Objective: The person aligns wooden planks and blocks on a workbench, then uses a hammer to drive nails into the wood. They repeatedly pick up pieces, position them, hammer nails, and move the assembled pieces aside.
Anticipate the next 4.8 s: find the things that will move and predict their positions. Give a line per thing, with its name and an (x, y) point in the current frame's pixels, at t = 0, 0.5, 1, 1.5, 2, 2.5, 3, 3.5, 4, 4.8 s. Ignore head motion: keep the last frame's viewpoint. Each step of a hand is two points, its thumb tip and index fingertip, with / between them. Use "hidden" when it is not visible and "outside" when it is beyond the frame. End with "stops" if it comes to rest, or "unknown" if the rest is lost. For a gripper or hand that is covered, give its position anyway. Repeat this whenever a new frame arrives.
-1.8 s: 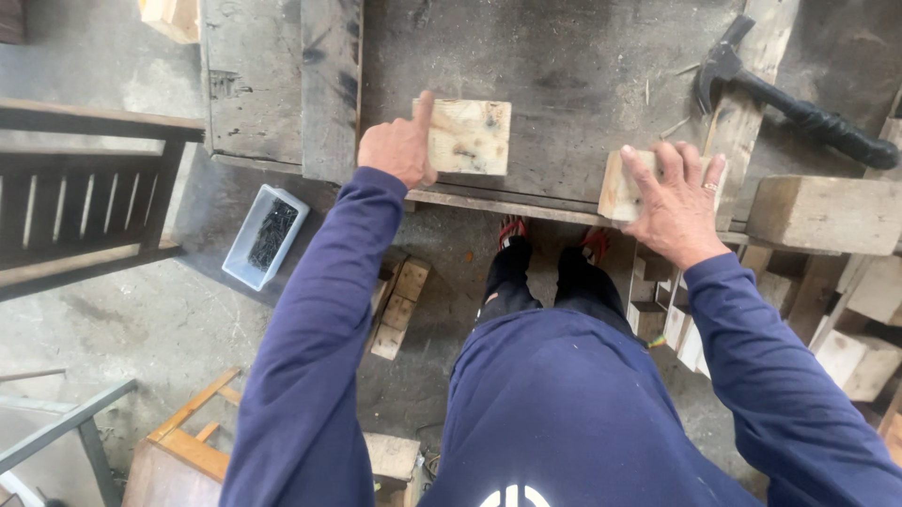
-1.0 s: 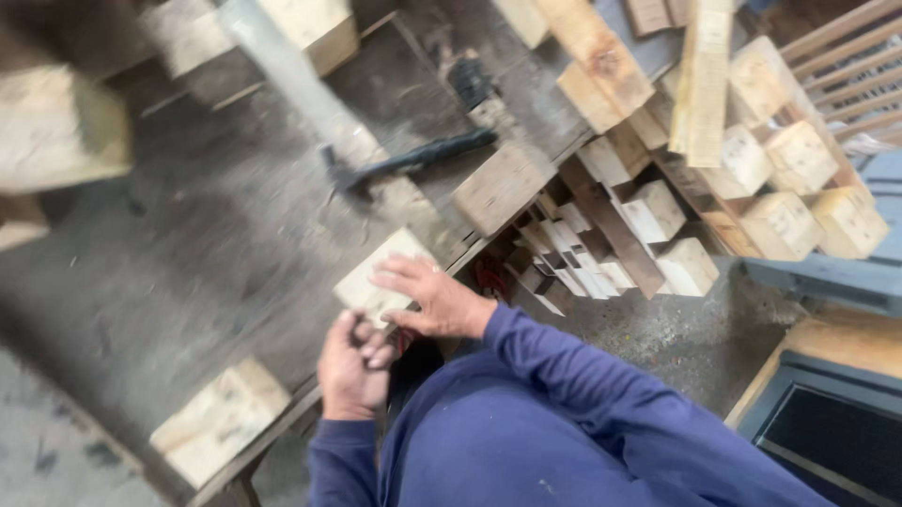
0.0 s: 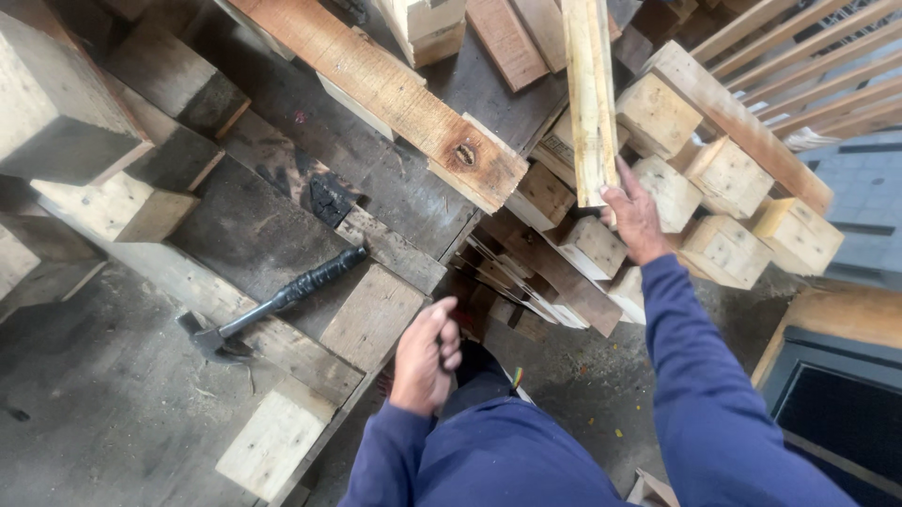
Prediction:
long wooden plank: (591, 87) (539, 242) (296, 429) (287, 415) (283, 421) (298, 409) (301, 405) (297, 407) (296, 407) (290, 415)
black-handled claw hammer: (268, 306) (268, 306) (268, 306) (268, 306) (268, 306) (268, 306) (268, 306) (268, 306) (268, 306) (249, 292)
grey-brown wood block: (372, 317) (372, 317) (373, 297) (374, 278) (375, 261) (386, 263) (387, 264) (388, 263) (389, 262) (343, 277)
left hand: (439, 311)/(454, 302) (513, 237)/(523, 249) (273, 412)/(275, 397) (279, 423)/(252, 389) (409, 336)/(337, 288) (396, 321)/(346, 287) (397, 319)/(346, 286) (397, 315)/(349, 289) (396, 315)/(356, 289) (298, 348)/(297, 321)
right hand: (597, 189)/(622, 156) (476, 435)/(489, 356) (460, 239)/(474, 217) (403, 272)/(406, 256) (420, 303)/(379, 239) (412, 313)/(363, 247) (412, 311)/(358, 248) (414, 312)/(363, 249) (415, 308)/(364, 249) (293, 272)/(276, 254)

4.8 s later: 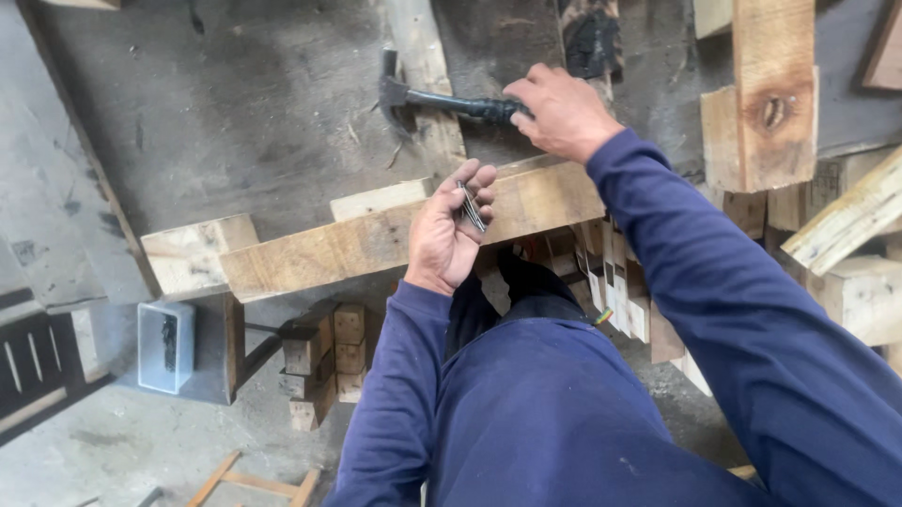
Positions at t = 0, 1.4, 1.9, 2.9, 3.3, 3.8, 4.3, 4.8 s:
black-handled claw hammer: (458, 106) (639, 311) (611, 290) (618, 290) (651, 348) (617, 348) (563, 307) (561, 300)
bunch of nails: (472, 207) (558, 181) (568, 194) (538, 171) hidden hidden hidden hidden
left hand: (458, 190)/(472, 166) (575, 186)/(575, 175) (581, 198)/(581, 188) (557, 160)/(562, 157) (558, 229)/(539, 148) (548, 223)/(533, 162) (516, 200)/(508, 163) (503, 166)/(495, 176)
right hand: (506, 120)/(505, 89) (612, 355)/(608, 351) (596, 330)/(592, 339) (605, 327)/(597, 336) (624, 385)/(600, 379) (601, 382)/(577, 379) (545, 343)/(542, 348) (547, 333)/(541, 344)

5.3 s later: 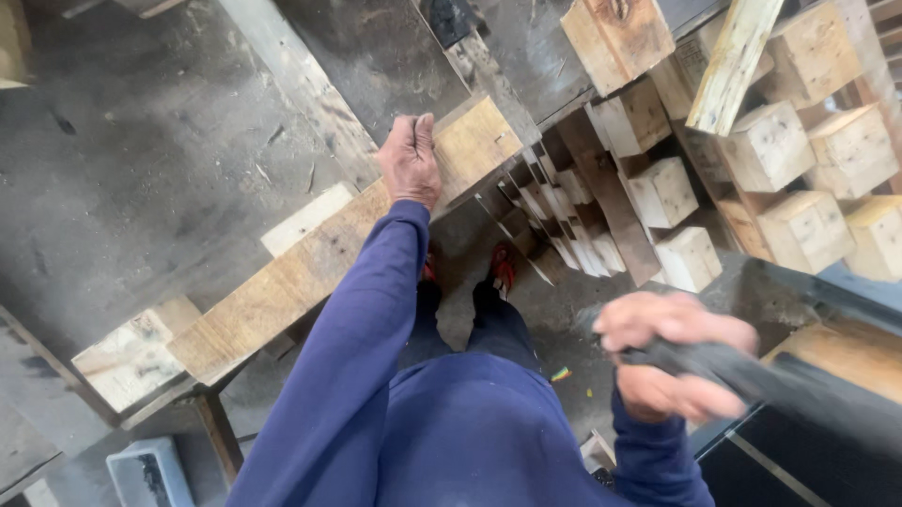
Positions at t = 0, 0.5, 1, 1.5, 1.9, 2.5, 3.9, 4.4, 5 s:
black-handled claw hammer: (789, 387) (859, 353) (836, 284) (612, 189) (547, 198) (477, 151) (565, 172) (528, 205) (511, 219)
left hand: (427, 112)/(424, 126) (431, 109)/(426, 118) (430, 108)/(425, 112) (419, 108)/(419, 103) (396, 95)/(397, 76) (456, 179)/(428, 174) (390, 151)/(386, 145) (404, 151)/(400, 152) (440, 135)/(435, 124)
right hand: (669, 363)/(634, 316) (864, 349)/(818, 318) (839, 303)/(783, 278) (574, 231)/(573, 234) (550, 220)/(553, 242) (490, 151)/(503, 176) (578, 220)/(567, 231) (537, 235)/(543, 254) (516, 254)/(521, 271)

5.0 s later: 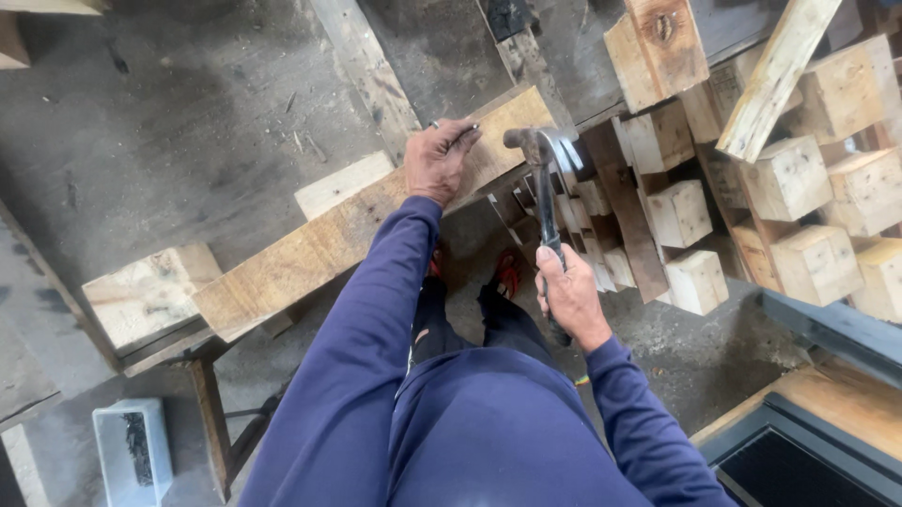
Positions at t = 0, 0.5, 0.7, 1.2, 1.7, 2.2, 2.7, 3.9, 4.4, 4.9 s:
long wooden plank: (374, 214) (373, 215) (373, 214) (371, 216) (373, 216) (372, 218) (372, 217) (376, 194) (364, 190) (348, 198)
black-handled claw hammer: (547, 211) (568, 172) (641, 202) (798, 250) (792, 123) (780, 178) (523, 176) (404, 53) stops
pale wood block with dark stains: (144, 294) (144, 294) (144, 294) (144, 294) (144, 294) (144, 294) (144, 294) (161, 258) (249, 235) (238, 226)
bunch of nails: (462, 135) (447, 132) (398, 114) (405, 111) (404, 111) (406, 113) hidden hidden hidden hidden
left hand: (481, 129)/(478, 117) (455, 124)/(458, 91) (401, 109)/(395, 79) (402, 106)/(402, 87) (406, 111)/(405, 93) (406, 109)/(405, 93) (410, 97)/(408, 81) (93, 272)/(111, 266) (184, 275)/(222, 262) (243, 308)/(187, 231)
right hand: (541, 250)/(542, 269) (563, 243)/(557, 248) (569, 243)/(569, 228) (832, 290)/(791, 235) outside (890, 215)/(809, 182) (542, 218)/(550, 230) (308, 262)/(305, 278) (299, 245)/(309, 259) (250, 296)/(253, 210)

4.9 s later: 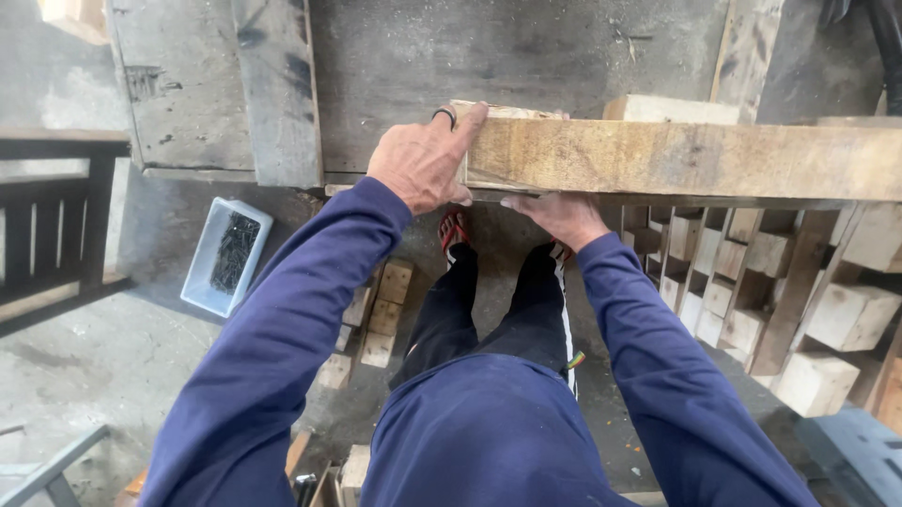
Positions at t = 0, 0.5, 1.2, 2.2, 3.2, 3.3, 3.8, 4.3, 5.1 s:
long wooden plank: (691, 158) (685, 161) (712, 163) (674, 165) (683, 167) (685, 168) (685, 166) (711, 161) (711, 161)
black-handled claw hammer: (888, 42) (888, 42) (888, 42) (888, 42) (888, 42) (888, 42) (888, 42) (888, 42) outside
pale wood block with dark stains: (505, 115) (504, 116) (503, 114) (517, 124) (525, 126) (526, 126) (526, 127) (519, 117) (519, 117)
left hand: (474, 203)/(480, 95) (465, 194)/(469, 110) (466, 197)/(475, 106) (470, 168)/(459, 151) (465, 196)/(477, 118) (465, 196)/(476, 120) (480, 210)/(463, 112) (568, 191)/(579, 184) (606, 148)/(608, 151)
right hand: (489, 195)/(542, 108) (509, 167)/(502, 119) (552, 191)/(593, 123) (507, 190)/(509, 123) (507, 193)/(546, 95) (505, 198)/(554, 91) (512, 183)/(513, 114) (718, 239)/(717, 231) (890, 62)/outside

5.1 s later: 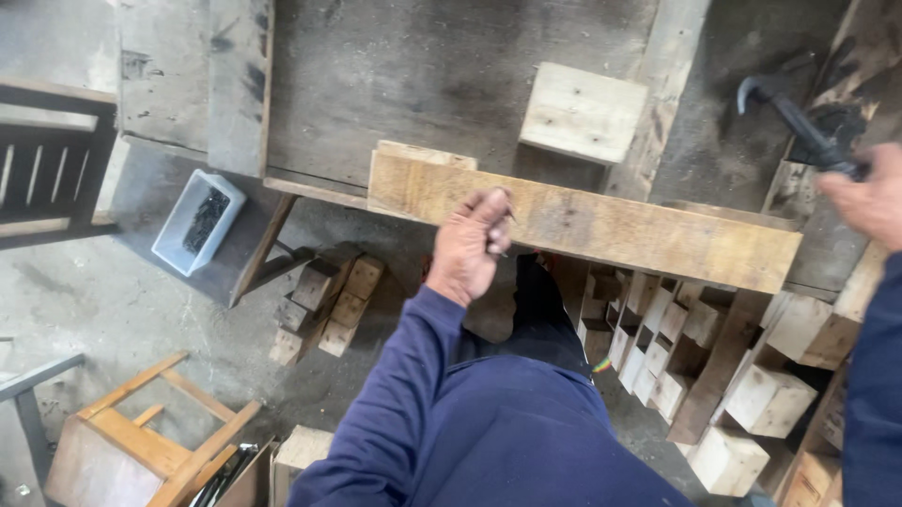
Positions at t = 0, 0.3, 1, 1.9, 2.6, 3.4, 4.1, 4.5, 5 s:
long wooden plank: (578, 221) (574, 223) (574, 223) (565, 223) (554, 212) (551, 208) (554, 205) (555, 207) (563, 213)
black-handled claw hammer: (803, 127) (772, 232) (524, 273) (518, 294) (502, 282) (444, 179) (448, 176) (466, 204) (540, 284)
bunch of nails: (505, 223) (436, 167) (462, 176) hidden hidden hidden hidden hidden hidden
left hand: (497, 197)/(499, 199) (453, 173)/(452, 163) (475, 180)/(474, 167) (398, 151)/(390, 151) (413, 155)/(401, 142) (415, 158)/(404, 151) (413, 155)/(402, 148) (413, 160)/(405, 152) (392, 95)/(385, 105)
right hand: (790, 169)/(815, 166) (719, 300)/(737, 296) (502, 338)/(509, 330) (506, 339)/(505, 344) (496, 323)/(499, 331) (450, 199)/(460, 230) (443, 196)/(457, 224) (464, 252)/(472, 264) (524, 350)/(522, 339)

